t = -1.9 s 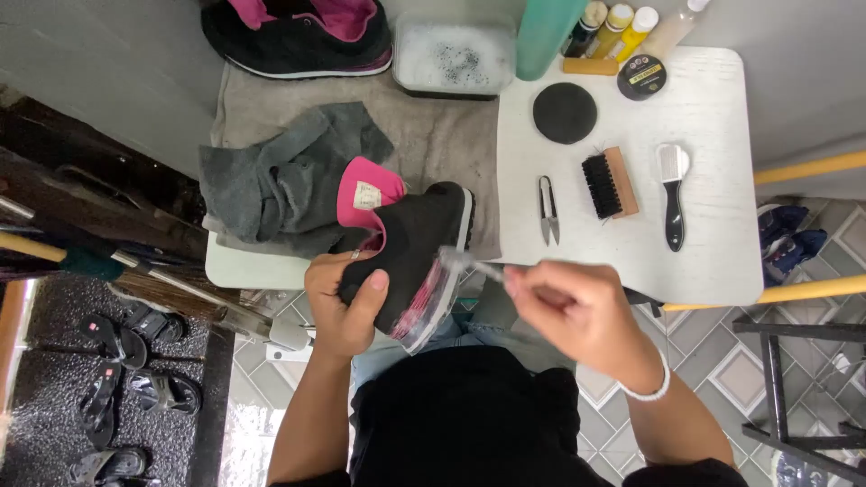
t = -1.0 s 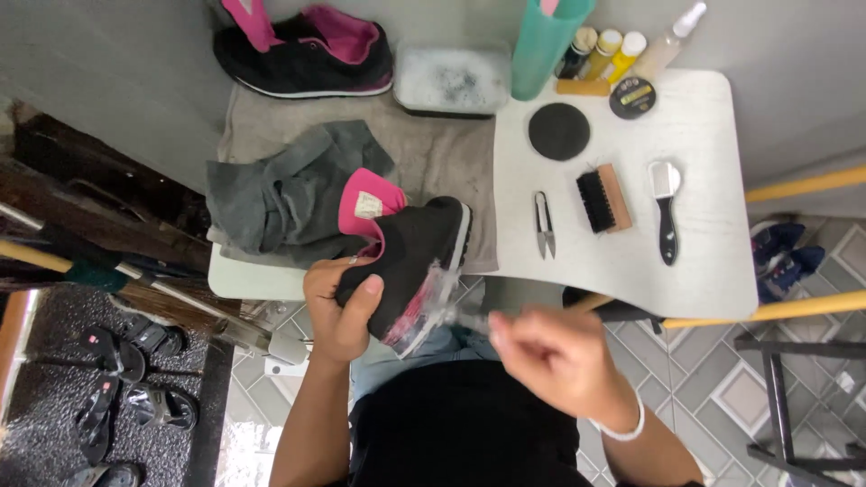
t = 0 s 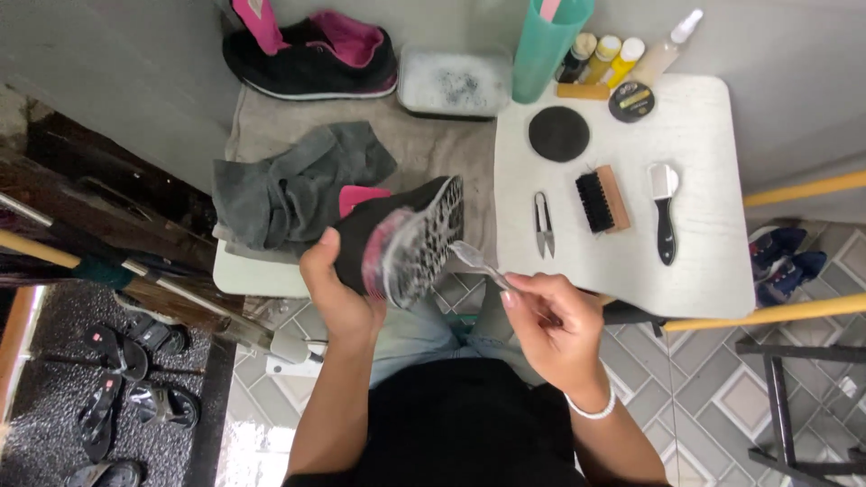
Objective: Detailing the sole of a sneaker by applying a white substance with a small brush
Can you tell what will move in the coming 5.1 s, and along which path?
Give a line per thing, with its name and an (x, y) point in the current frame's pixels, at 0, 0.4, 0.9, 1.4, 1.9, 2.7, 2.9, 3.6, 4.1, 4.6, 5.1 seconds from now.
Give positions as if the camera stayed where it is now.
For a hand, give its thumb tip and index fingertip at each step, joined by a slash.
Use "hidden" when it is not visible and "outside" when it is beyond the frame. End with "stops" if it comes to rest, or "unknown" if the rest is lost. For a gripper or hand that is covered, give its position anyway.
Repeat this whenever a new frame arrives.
black and pink sneaker: (399, 243) (400, 235) (395, 226) (395, 233) (392, 242) (399, 226) (391, 220) (383, 209) (426, 209) (422, 219) (433, 218)
clear toothbrush: (490, 272) (481, 259) (441, 257) (446, 218) (429, 238) (441, 229) (439, 240) (479, 202) (512, 201) (485, 223) (503, 203)
left hand: (339, 214)/(371, 219) (325, 216)/(348, 210) (316, 213)/(335, 205) (323, 225)/(336, 222) (313, 232)/(332, 219) (321, 218)/(335, 219) (299, 215)/(319, 205) (412, 222)/(363, 189) (430, 142)/(393, 200) (441, 143)/(405, 191) (439, 135)/(426, 167)
right hand: (509, 291)/(506, 281) (496, 278)/(491, 266) (457, 278)/(453, 277) (464, 237)/(456, 243) (444, 254)/(443, 259) (452, 249)/(447, 264) (456, 260)/(453, 269) (496, 218)/(488, 218) (543, 212)/(533, 213) (511, 228)/(517, 247) (524, 213)/(523, 228)

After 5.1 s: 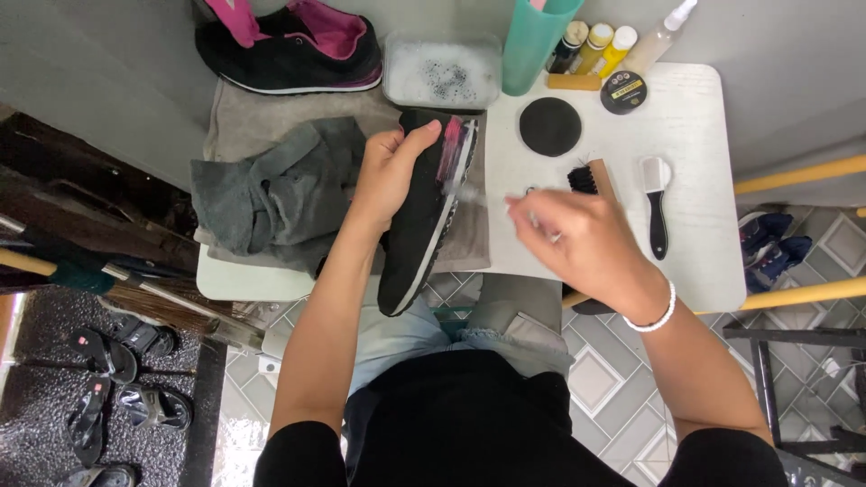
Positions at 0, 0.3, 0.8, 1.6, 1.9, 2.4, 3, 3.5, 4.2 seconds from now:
black and pink sneaker: (422, 214) (427, 218) (423, 216) (419, 219) (417, 216) (412, 217) (415, 221) (363, 239) (369, 244)
clear toothbrush: (494, 200) (502, 190) (486, 226) (489, 221) (488, 215) (476, 247) (509, 194) (445, 229) (430, 229)
left hand: (427, 127)/(413, 160) (433, 134)/(421, 165) (432, 139)/(415, 175) (421, 136)/(406, 175) (423, 135)/(404, 176) (421, 136)/(403, 175) (383, 123)/(401, 128) (353, 121)/(367, 128) (336, 132)/(349, 145)
right hand: (516, 211)/(515, 226) (527, 198)/(530, 217) (521, 230)/(528, 245) (520, 226)/(526, 244) (514, 229)/(523, 249) (502, 259)/(508, 270) (539, 207)/(535, 210) (474, 251)/(465, 233) (455, 258)/(445, 262)

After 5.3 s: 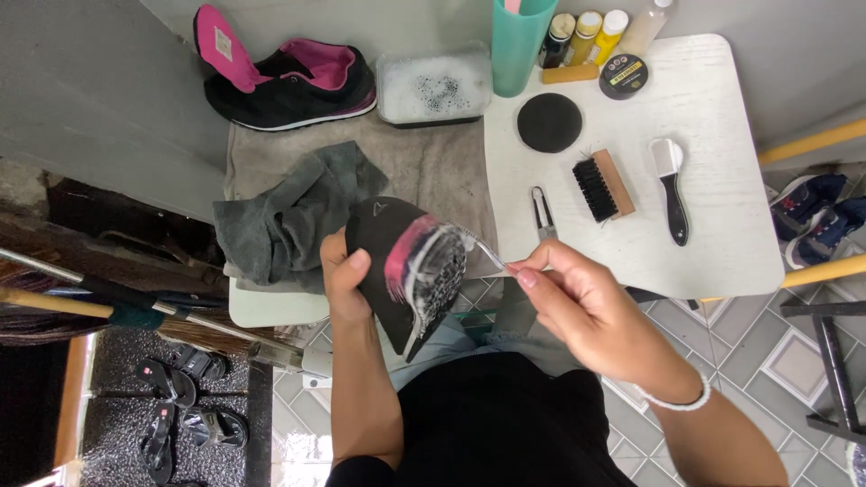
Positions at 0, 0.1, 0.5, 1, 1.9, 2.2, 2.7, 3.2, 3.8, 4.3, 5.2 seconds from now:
black and pink sneaker: (410, 268) (410, 270) (419, 282) (393, 211) (402, 288) (410, 286) (410, 277) (393, 273) (385, 229) (374, 222) (402, 220)
clear toothbrush: (492, 257) (500, 258) (518, 259) (561, 198) (487, 278) (491, 288) (491, 314) (475, 271) (483, 247) (450, 289) (475, 238)
left hand: (367, 254)/(382, 266) (377, 261)/(355, 284) (408, 281)/(373, 301) (383, 233)/(363, 264) (393, 323)/(376, 303) (408, 320)/(392, 320) (403, 298)/(391, 286) (381, 284)/(371, 288) (377, 257)/(367, 253) (368, 247)/(361, 242) (387, 234)/(372, 225)
right hand: (523, 281)/(526, 303) (533, 278)/(542, 301) (555, 281)/(563, 303) (590, 226)/(580, 223) (513, 298)/(500, 287) (518, 303)/(516, 311) (522, 338)/(529, 352) (499, 291)/(492, 300) (501, 272)/(496, 277) (470, 312)/(469, 316) (506, 252)/(495, 260)

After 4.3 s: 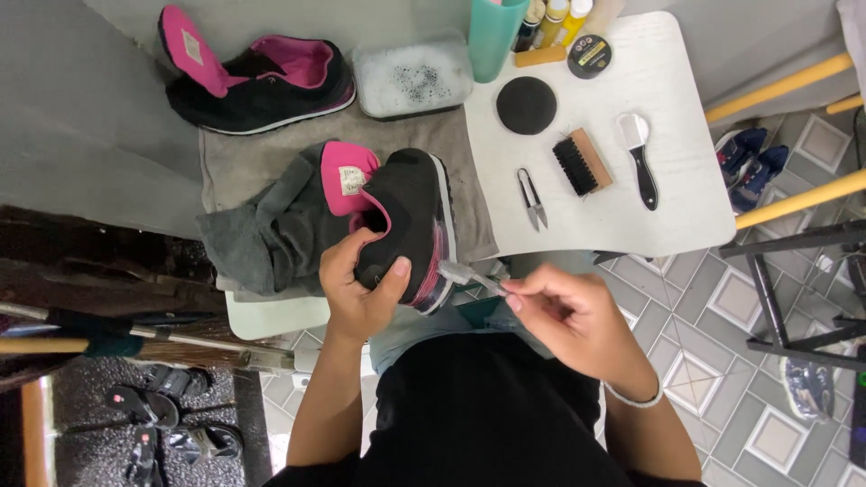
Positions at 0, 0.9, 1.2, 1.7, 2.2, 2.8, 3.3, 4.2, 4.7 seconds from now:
black and pink sneaker: (403, 227) (421, 220) (432, 215) (433, 199) (429, 197) (422, 182) (426, 170) (436, 186) (402, 204)
clear toothbrush: (487, 283) (503, 232) (508, 195) (507, 174) (510, 156) (503, 155) (513, 150) (506, 159) (507, 119)
left hand: (402, 252)/(390, 248) (409, 236)/(392, 228) (395, 212)/(387, 212) (405, 194)/(404, 182) (405, 202)/(410, 220) (372, 170)/(399, 171) (398, 155)/(412, 198) (411, 128)/(425, 191) (347, 158)/(376, 193)
right hand: (510, 301)/(509, 305) (534, 243)/(525, 251) (531, 212)/(521, 212) (531, 200)/(522, 201) (540, 179)/(530, 174) (534, 177)/(521, 178) (541, 175)/(534, 173) (543, 160)/(547, 169) (515, 127)/(506, 117)

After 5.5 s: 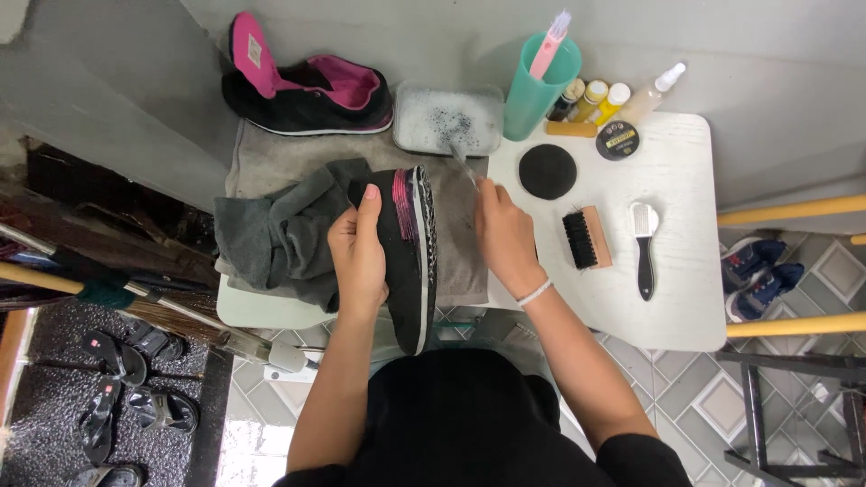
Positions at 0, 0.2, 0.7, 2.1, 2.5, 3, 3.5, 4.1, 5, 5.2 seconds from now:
black and pink sneaker: (406, 250) (403, 248) (405, 255) (415, 228) (417, 218) (420, 221) (415, 218) (426, 226) stops
clear toothbrush: (470, 172) (474, 180) (479, 194) (468, 269) (491, 245) (499, 228) (479, 246) (523, 199) (505, 244) (489, 239)
left hand: (364, 199)/(377, 229) (362, 195)/(374, 230) (367, 205)/(374, 238) (410, 170)/(393, 229) (409, 155)/(400, 215) (414, 160)/(405, 220) (417, 161)/(400, 221) (421, 184)/(400, 235) (414, 176)/(410, 222) (414, 171)/(407, 219)
right hand: (482, 204)/(478, 190) (487, 204)/(485, 193) (494, 216)/(489, 207) (502, 268)/(516, 291) (529, 256)/(521, 261) (532, 237)/(528, 241) (513, 252)/(523, 273) (552, 217)/(547, 212) (540, 253)/(535, 256) (525, 247)/(526, 259)

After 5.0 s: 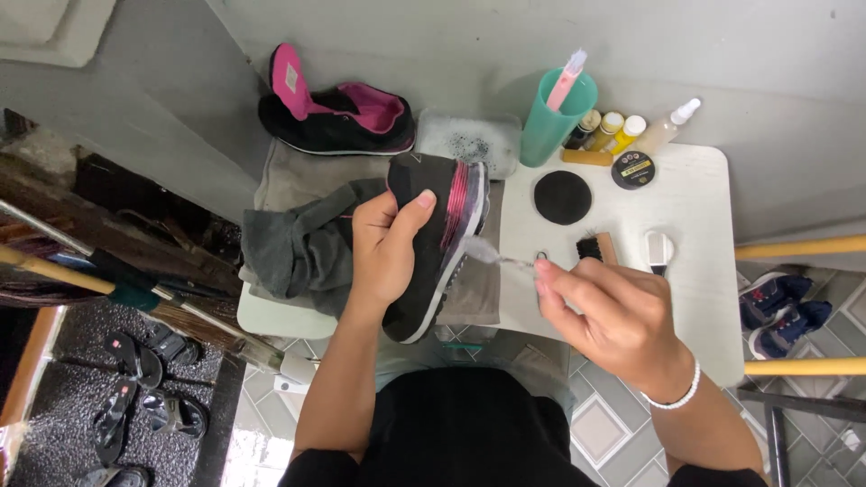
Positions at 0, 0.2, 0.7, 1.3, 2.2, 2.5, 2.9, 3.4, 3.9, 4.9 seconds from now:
black and pink sneaker: (436, 241) (436, 241) (428, 241) (423, 241) (426, 252) (431, 252) (427, 246) (426, 245) (418, 247) (415, 245)
clear toothbrush: (514, 264) (499, 258) (493, 256) (485, 248) (495, 234) (485, 240) (499, 233) (494, 238) (471, 264) (471, 275)
left hand: (430, 196)/(424, 240) (430, 192)/(421, 237) (414, 185)/(415, 227) (379, 169)/(398, 186) (358, 193)/(387, 184) (362, 195)/(386, 188) (353, 189)/(379, 181) (351, 192)/(376, 179) (343, 191)/(366, 180) (343, 189)/(368, 180)
right hand: (548, 274)/(543, 277) (534, 268)/(534, 280) (523, 264)/(532, 285) (499, 272)/(493, 269) (512, 260)/(501, 261) (499, 260)/(488, 266) (515, 259)/(507, 265) (509, 266)/(500, 265) (486, 288)/(478, 297) (485, 296)/(475, 304)

